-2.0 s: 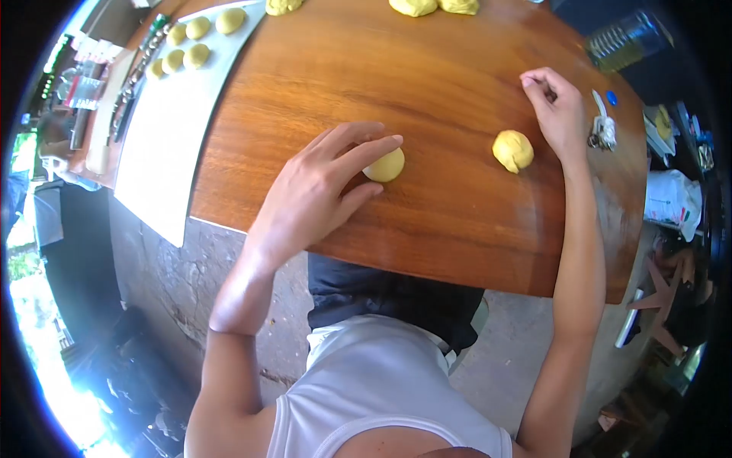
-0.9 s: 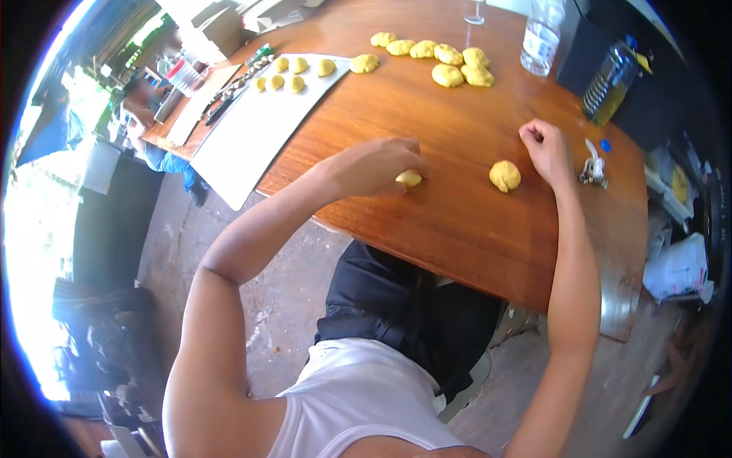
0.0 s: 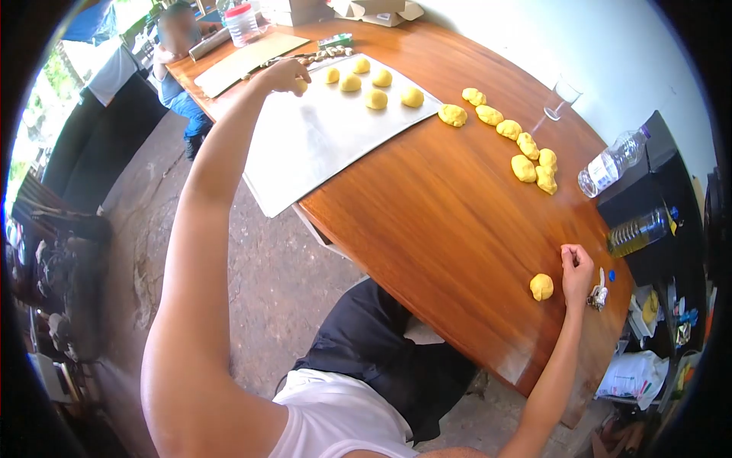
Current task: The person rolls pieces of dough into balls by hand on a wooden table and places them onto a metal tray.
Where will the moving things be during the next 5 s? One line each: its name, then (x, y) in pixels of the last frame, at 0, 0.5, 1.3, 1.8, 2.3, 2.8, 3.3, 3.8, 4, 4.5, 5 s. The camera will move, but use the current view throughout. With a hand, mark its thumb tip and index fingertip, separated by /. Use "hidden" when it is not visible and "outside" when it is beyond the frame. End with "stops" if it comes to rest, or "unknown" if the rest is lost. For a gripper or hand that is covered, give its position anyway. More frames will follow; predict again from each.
yellow dough piece: (541, 286) (541, 286) (546, 293) (471, 247) hidden hidden hidden hidden hidden (483, 301) hidden
left hand: (299, 96)/(309, 84) (295, 83)/(304, 50) (538, 304)/(564, 280) (481, 263)/(484, 236) (514, 301)/(530, 283) (513, 298)/(517, 287) (516, 276)/(523, 259) (517, 249)/(528, 237) (479, 299)/(497, 286) (477, 317)/(494, 306) (487, 318)/(492, 309)

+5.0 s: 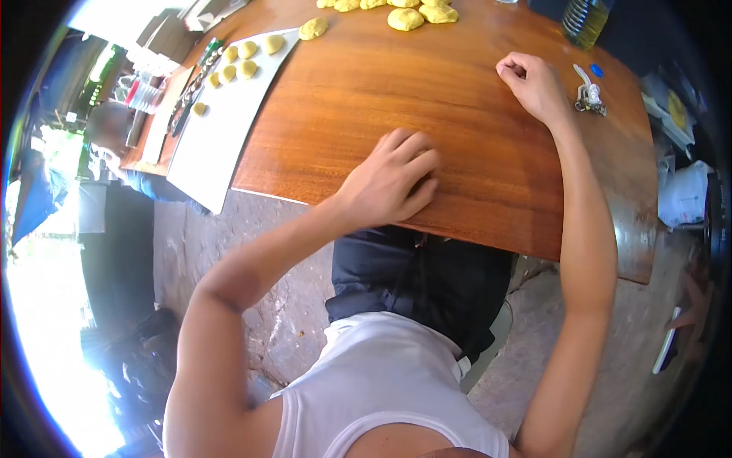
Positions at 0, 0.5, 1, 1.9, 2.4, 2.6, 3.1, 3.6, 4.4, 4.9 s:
yellow dough piece: hidden hidden hidden (367, 132) (349, 154) (355, 152) (370, 148) (386, 144) (380, 149) (396, 115)
left hand: (433, 184)/(431, 170) (437, 174)/(439, 158) (443, 167)/(445, 148) (385, 132)/(383, 116) (367, 158)/(362, 143) (415, 101)/(411, 79) (387, 118)/(394, 83) (396, 188)/(405, 139) (414, 215)/(390, 128) (503, 154)/(464, 75)

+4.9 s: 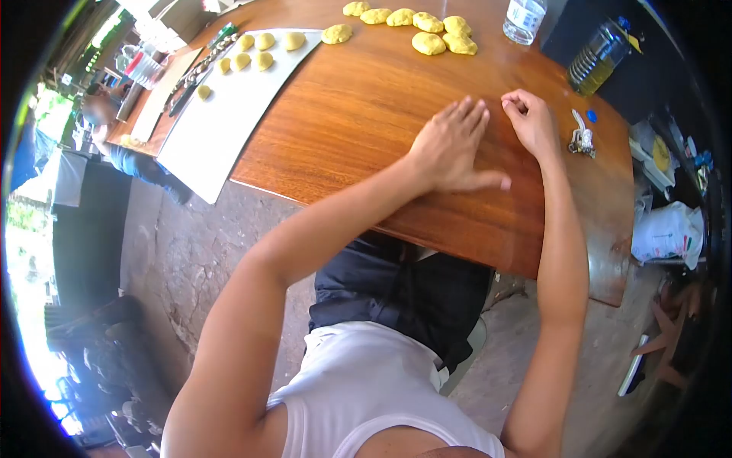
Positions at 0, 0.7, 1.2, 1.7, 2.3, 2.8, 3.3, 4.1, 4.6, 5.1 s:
yellow dough piece: (413, 133) (429, 102) (447, 123) (458, 154) (473, 173) (482, 201) (431, 188) (492, 172) (465, 200) (471, 170)
left hand: (504, 183)/(478, 107) (465, 115)/(429, 57) (517, 194)/(491, 111) (478, 268)/(495, 208) (341, 85)/(347, 102) (412, 62)/(405, 66) (405, 58)/(395, 68) (410, 70)/(395, 77) (409, 65)/(392, 73) (407, 65)/(393, 72)
right hand: (506, 102)/(506, 100) (505, 102)/(504, 101) (515, 95)/(511, 94) (470, 146)/(468, 138) (499, 169)/(496, 172) (468, 211)/(477, 176) (413, 195)/(419, 154) (486, 157)/(493, 125) (453, 214)/(446, 192) (397, 139)/(400, 112)

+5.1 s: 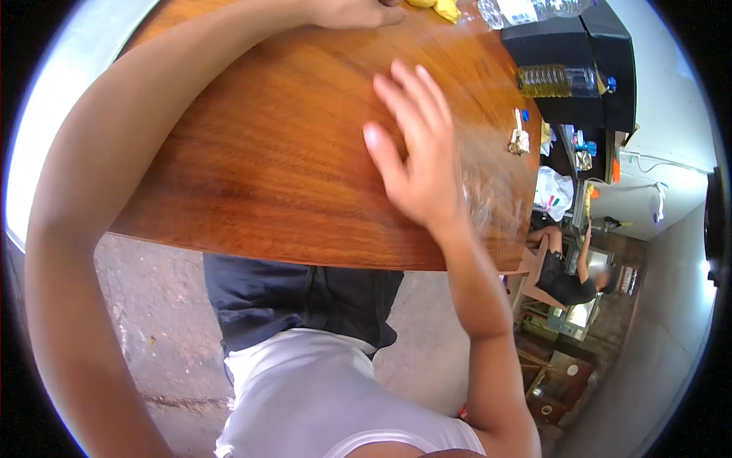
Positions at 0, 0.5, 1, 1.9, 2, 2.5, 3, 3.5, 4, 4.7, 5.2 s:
yellow dough piece: (444, 177) (451, 143) (455, 198) (467, 212) (465, 213) (453, 140) (448, 247) (568, 248) (453, 172) hidden hidden
left hand: (397, 12)/(365, 11) (390, 18)/(355, 15) (397, 37)/(370, 33) (392, 17)/(363, 7) (382, 18)/(353, 13) outside/(361, 0) outside (388, 166)/(388, 106) (402, 222)/(396, 169) (451, 196)/(463, 184) (467, 152)/(490, 135)
right hand: (372, 130)/(383, 87) (429, 123)/(447, 98) (446, 196)/(455, 177) (469, 228)/(478, 206) (466, 239)/(473, 219) (435, 72)/(442, 47) (424, 274)/(455, 225) (562, 260)/(557, 238) (473, 150)/(476, 141) (493, 86)/(493, 81) (493, 89)/(492, 84)

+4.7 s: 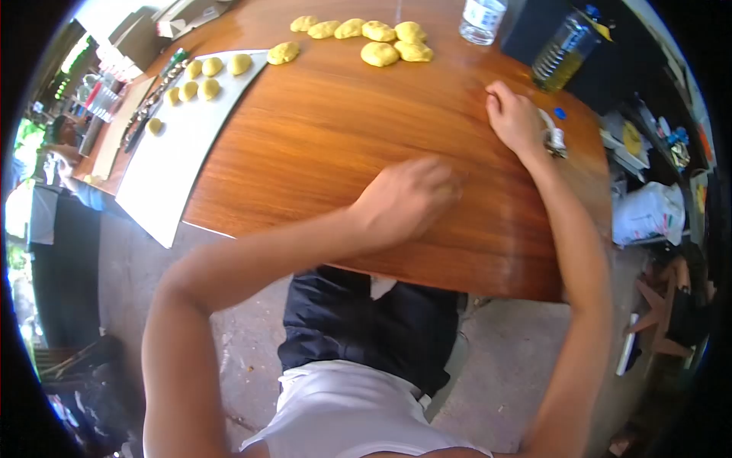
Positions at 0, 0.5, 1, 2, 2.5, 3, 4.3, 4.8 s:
yellow dough piece: hidden hidden (368, 191) (359, 201) (354, 205) hidden hidden hidden
left hand: (443, 207)/(455, 193) (465, 165)/(489, 141) (390, 189)/(408, 169) (459, 163)/(462, 134) (364, 205)/(375, 171) (418, 223)/(424, 179) (479, 131)/(470, 107) (371, 136)/(378, 115)

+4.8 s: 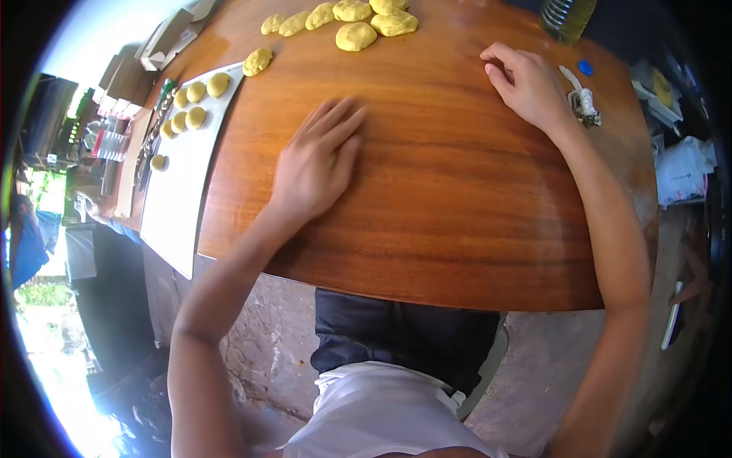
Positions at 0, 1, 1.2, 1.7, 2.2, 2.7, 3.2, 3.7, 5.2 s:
yellow dough piece: hidden (385, 145) (335, 237) (368, 181) (399, 132) (340, 183) (426, 224) hidden (343, 164)
left hand: (355, 139)/(359, 111) (426, 145)/(433, 112) (353, 249)/(364, 208) (450, 147)/(458, 108) (417, 95)/(418, 69) (339, 167)/(343, 130) (456, 286)/(465, 218) (506, 109)/(468, 55) (369, 180)/(326, 131)

